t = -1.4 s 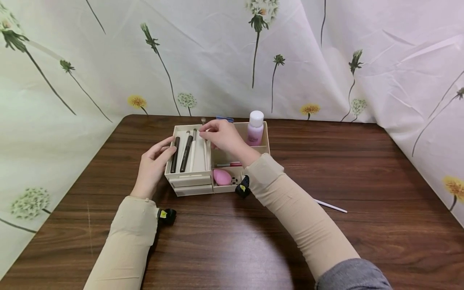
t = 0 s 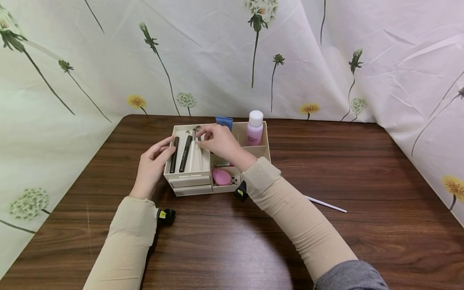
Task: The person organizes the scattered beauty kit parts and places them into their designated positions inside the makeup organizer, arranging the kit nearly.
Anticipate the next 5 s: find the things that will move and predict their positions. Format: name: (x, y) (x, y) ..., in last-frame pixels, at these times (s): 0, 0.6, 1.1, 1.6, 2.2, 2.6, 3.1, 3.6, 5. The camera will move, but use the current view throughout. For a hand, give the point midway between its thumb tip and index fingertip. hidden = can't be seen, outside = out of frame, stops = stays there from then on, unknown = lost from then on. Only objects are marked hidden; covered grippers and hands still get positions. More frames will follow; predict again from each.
right hand: (188, 141) (192, 141) (203, 146) (217, 154) (239, 164) (255, 169) (272, 174) (281, 179) (293, 197)

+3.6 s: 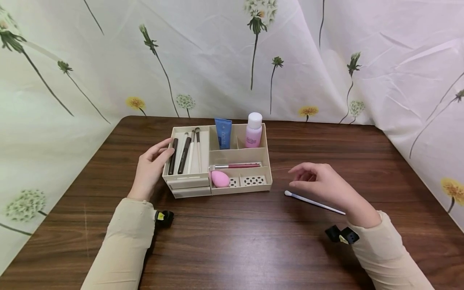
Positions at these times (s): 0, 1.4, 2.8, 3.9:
pale lavender makeup brush: (315, 203) (315, 206) (299, 183) (289, 176)
right hand: (280, 181) (292, 199) (283, 172) (275, 167)

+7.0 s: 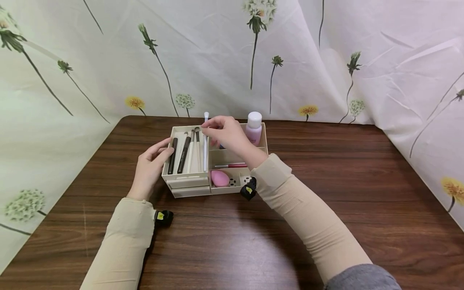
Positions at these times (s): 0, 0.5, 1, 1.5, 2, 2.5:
right hand: (193, 129) (192, 132) (192, 135) (194, 136) (199, 135) (222, 126)

